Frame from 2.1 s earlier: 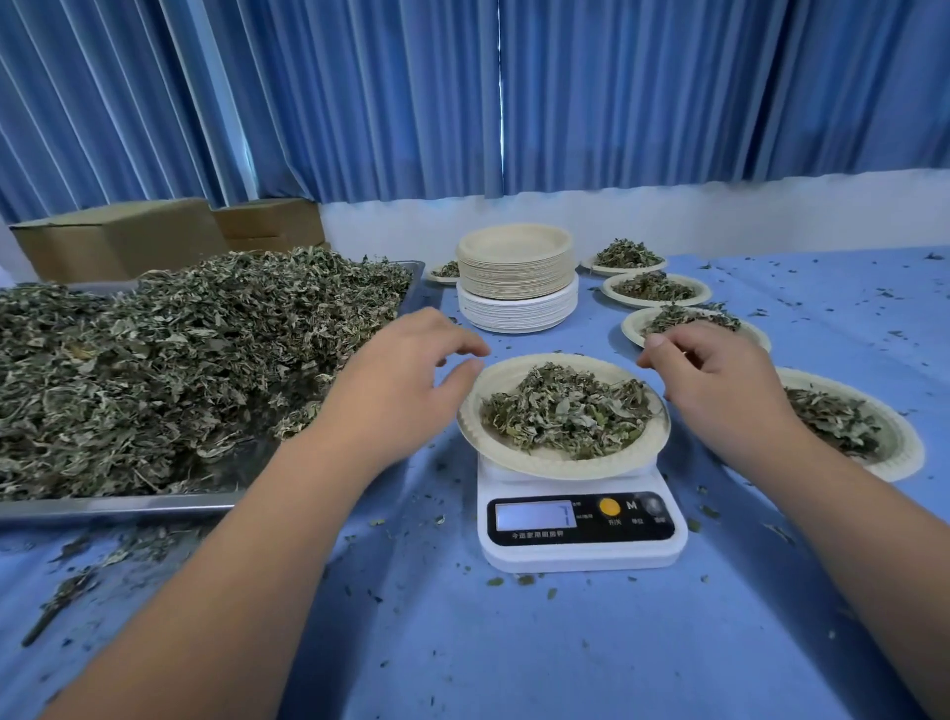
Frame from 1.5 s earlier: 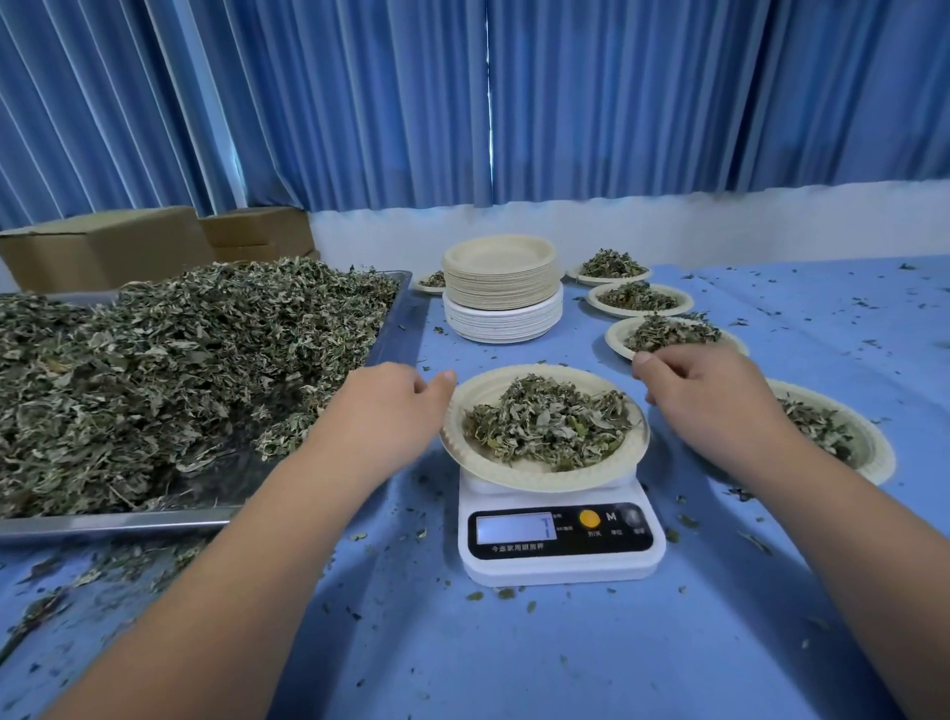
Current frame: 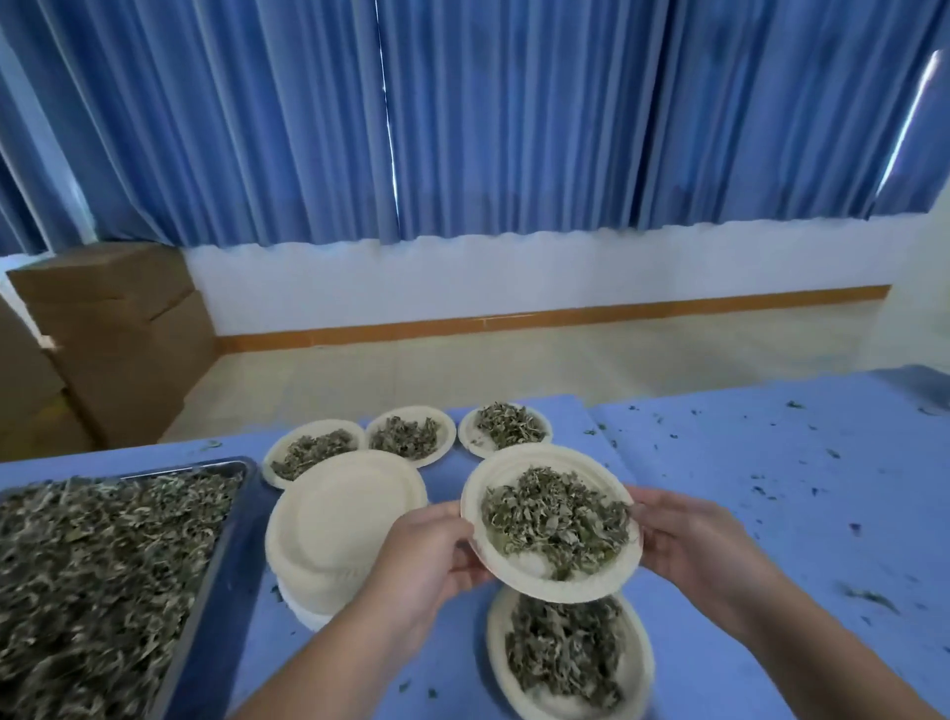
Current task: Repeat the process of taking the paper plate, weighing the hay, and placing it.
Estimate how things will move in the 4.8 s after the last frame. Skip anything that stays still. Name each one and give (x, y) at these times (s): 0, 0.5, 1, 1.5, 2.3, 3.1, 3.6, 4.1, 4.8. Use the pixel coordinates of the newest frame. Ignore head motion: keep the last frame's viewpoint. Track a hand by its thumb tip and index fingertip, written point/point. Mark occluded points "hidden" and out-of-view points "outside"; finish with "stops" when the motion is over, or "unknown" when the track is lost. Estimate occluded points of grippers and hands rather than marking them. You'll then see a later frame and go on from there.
paper plate of dried leaves: (551, 521) (627, 430) (610, 431) (600, 423) stops
beige paper plate: (347, 515) (347, 515) (347, 515) (347, 515) (347, 515) (347, 515) (345, 517) (339, 518) outside
left hand: (471, 536)/(501, 519) (558, 422)/(562, 416) (561, 414)/(570, 418) (547, 419)/(555, 422) (297, 490)/(312, 475) outside outside outside outside
right hand: (628, 513)/(605, 501) (685, 458)/(684, 453) (632, 457)/(638, 454) (625, 452)/(621, 454) (396, 450)/(384, 459) (369, 694)/(361, 682) (337, 589)/(336, 579) (342, 559)/(336, 558) outside

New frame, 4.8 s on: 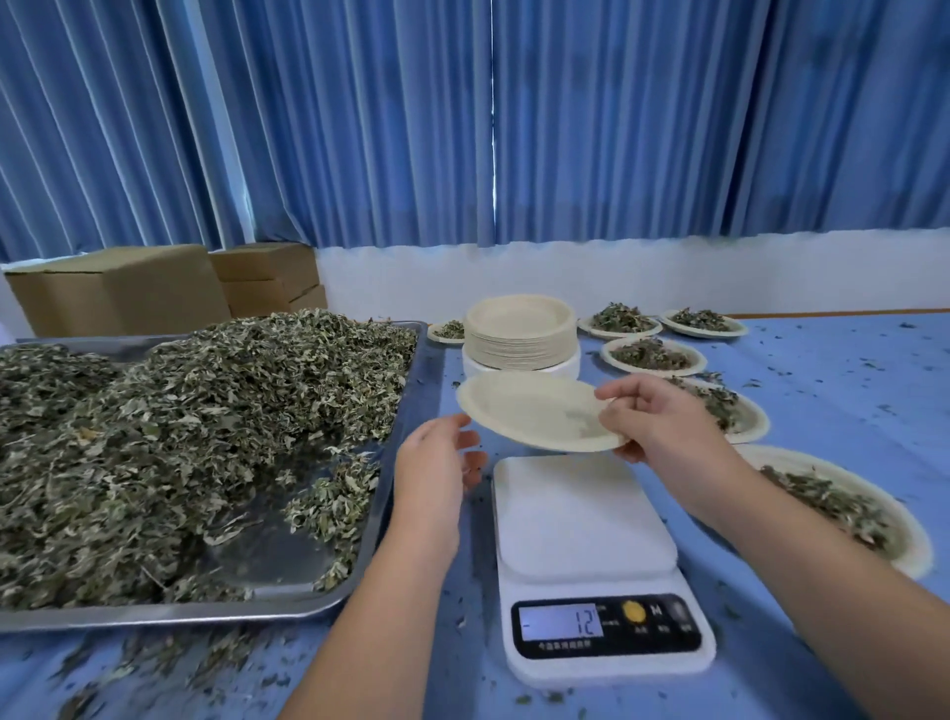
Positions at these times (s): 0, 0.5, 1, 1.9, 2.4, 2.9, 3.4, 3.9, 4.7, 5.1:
beige paper plate: (546, 411) (585, 475) (588, 503) stops
handful of dried leaves: hidden hidden hidden hidden hidden hidden (315, 524) (298, 547) (312, 533) (320, 525)
left hand: (455, 422)/(470, 419) (494, 459)/(499, 463) (477, 459)/(485, 496) (462, 440)/(475, 482) (383, 357)/(387, 378) (393, 352)/(393, 415) (406, 409)/(385, 425) (387, 459)/(377, 463) (389, 554)/(338, 593) (387, 534)/(317, 573)
right hand: (600, 416)/(593, 399) (647, 462)/(638, 408) (644, 463)/(636, 441) (659, 418)/(660, 443) (647, 406)/(643, 421) (653, 404)/(644, 420) (654, 403)/(648, 426) (657, 407)/(650, 432) (659, 414)/(656, 448) (669, 410)/(662, 445)

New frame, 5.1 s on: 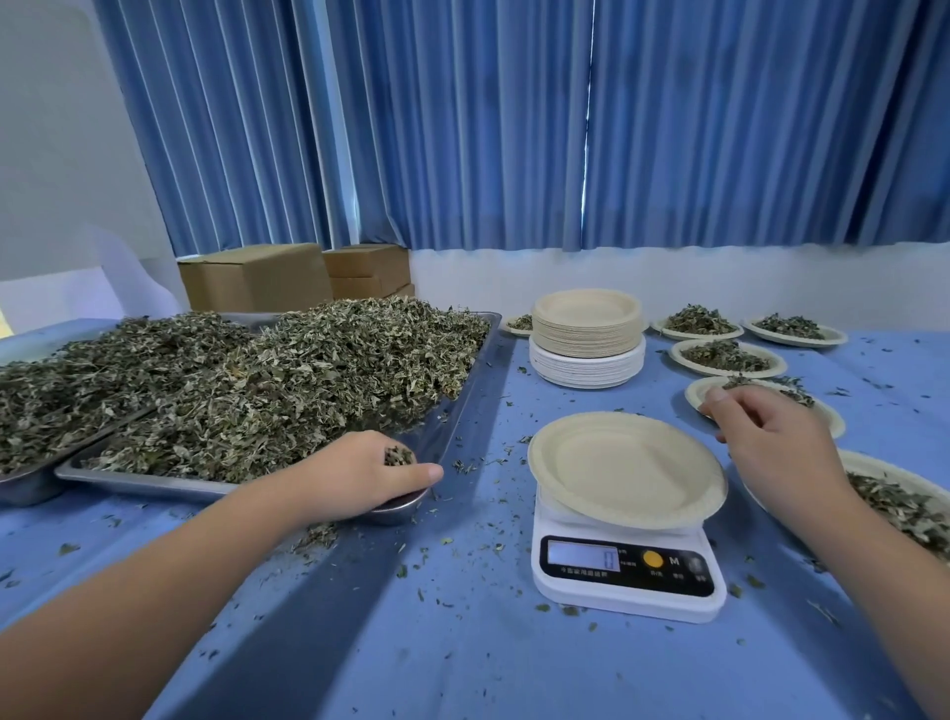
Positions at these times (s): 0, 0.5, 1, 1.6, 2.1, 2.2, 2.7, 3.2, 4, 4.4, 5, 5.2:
handful of dried leaves: (393, 459) (462, 384) (639, 416) (622, 465) stops
left hand: (444, 465)/(388, 488) (496, 344)/(477, 392) (683, 390)/(665, 412) (474, 396)/(484, 428) (468, 416)/(473, 448) (466, 422)/(477, 442) (481, 419)/(490, 434) (347, 342)/(290, 294) (412, 454)/(433, 385) (426, 409)/(445, 397) (421, 443)/(428, 416) (420, 421)/(425, 407)
right hand: (712, 390)/(703, 423) (718, 384)/(711, 423) (718, 380)/(709, 411) (721, 383)/(713, 421) (697, 387)/(714, 444) (687, 386)/(709, 443) (625, 357)/(622, 408) (618, 354)/(619, 405) (613, 365)/(616, 413) (634, 366)/(638, 414) (657, 373)/(666, 419) (665, 373)/(673, 419)

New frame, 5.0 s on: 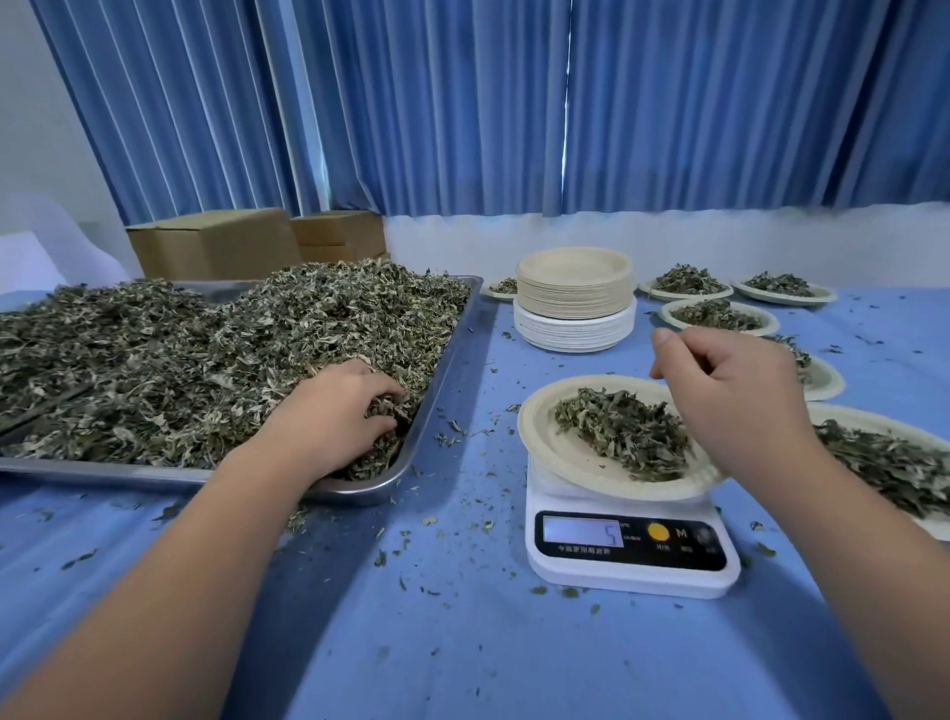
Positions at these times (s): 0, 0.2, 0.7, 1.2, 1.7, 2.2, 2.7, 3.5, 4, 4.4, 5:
small handful of dried leaves: (383, 411) (382, 400) (367, 377) (373, 330) (618, 355) (636, 398) stops
left hand: (399, 416)/(406, 385) (396, 391)/(402, 376) (380, 365)/(372, 368) (395, 308)/(384, 347) (648, 326)/(622, 353) (533, 340)/(547, 349) (501, 381)/(514, 388) (515, 359)/(516, 386) (509, 355)/(520, 386) (513, 355)/(523, 391) (512, 387)/(515, 399)
right hand: (662, 328)/(669, 380) (671, 329)/(678, 380) (676, 336)/(683, 385) (684, 333)/(681, 384) (698, 323)/(700, 379) (697, 324)/(702, 378) (708, 328)/(704, 380) (689, 310)/(632, 341) (700, 296)/(638, 341) (686, 300)/(620, 350) (678, 348)/(674, 375)

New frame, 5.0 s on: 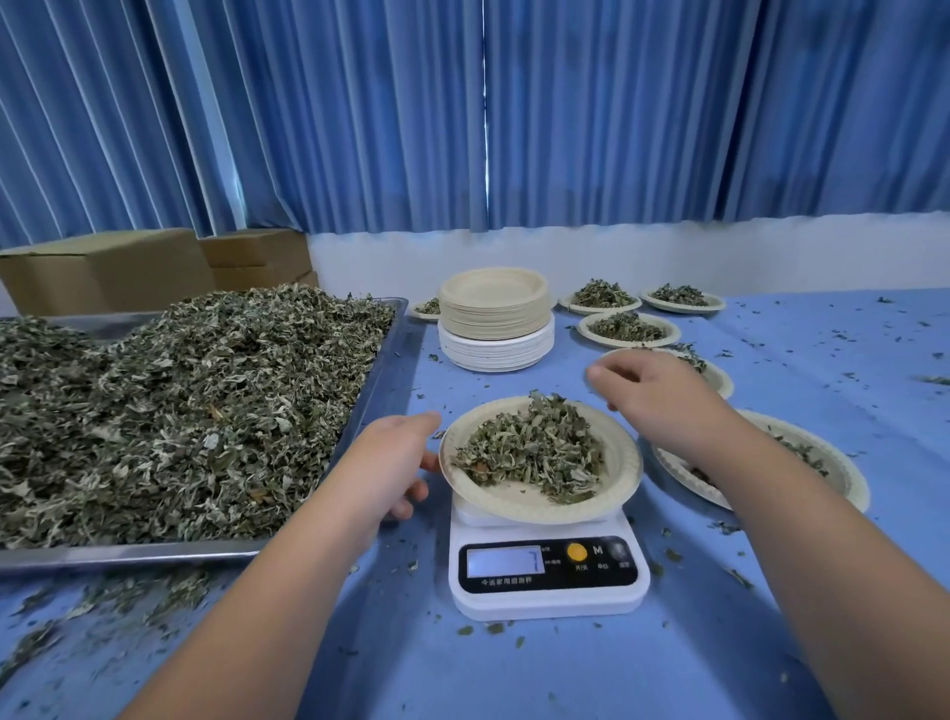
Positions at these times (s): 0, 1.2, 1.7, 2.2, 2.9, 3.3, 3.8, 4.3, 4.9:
beige paper plate: (540, 460) (724, 299) (741, 331) stops
left hand: (434, 416)/(438, 428) (598, 289)/(601, 293) (616, 310)/(617, 315) (594, 295)/(595, 300) (429, 408)/(444, 393) (432, 410)/(447, 400) stops
right hand: (587, 367)/(586, 393) (786, 317)/(794, 310) (788, 344)/(785, 341) (778, 333)/(775, 336) (544, 326)/(541, 329) (482, 289)/(481, 269) (501, 295)/(493, 312) (494, 288)/(491, 304) (550, 293)/(537, 300)

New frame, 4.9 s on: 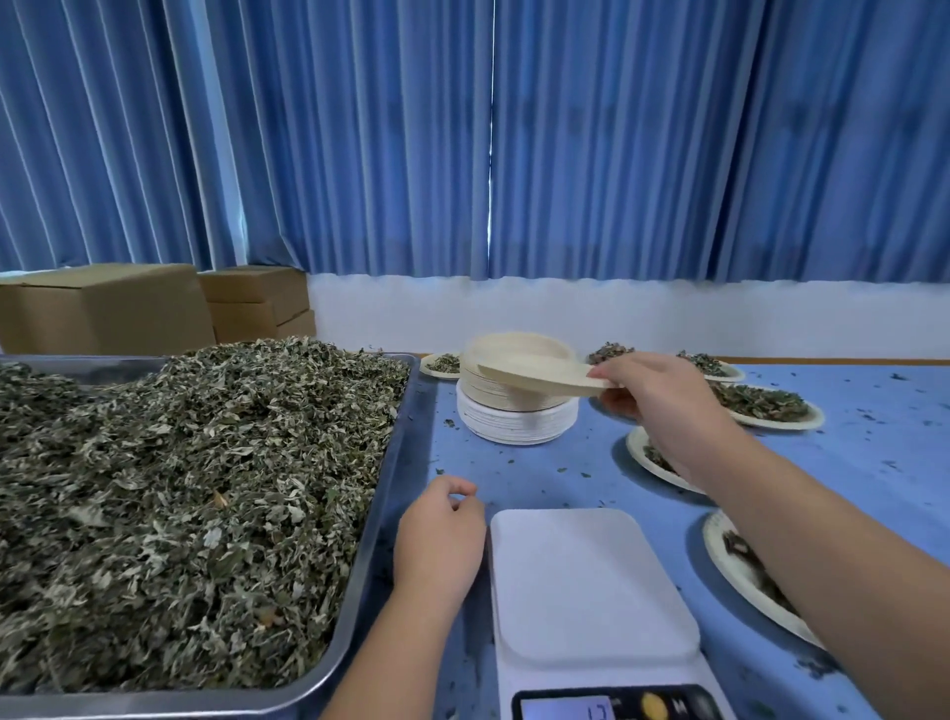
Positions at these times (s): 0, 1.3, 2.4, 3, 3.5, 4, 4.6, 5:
beige paper plate: (546, 374) (600, 567) stops
left hand: (464, 500)/(481, 488) (473, 498)/(483, 504) (469, 528)/(472, 536) (465, 531)/(470, 543) (469, 533)/(460, 546) (463, 477)/(473, 470) (342, 560)/(328, 508) (299, 631)/(340, 561)
right hand: (598, 376)/(585, 384) (679, 504)/(671, 499) (710, 534)/(743, 577) outside (728, 694)/outside (682, 506)/(677, 530) (683, 497)/(676, 517) (698, 499)/(690, 524)

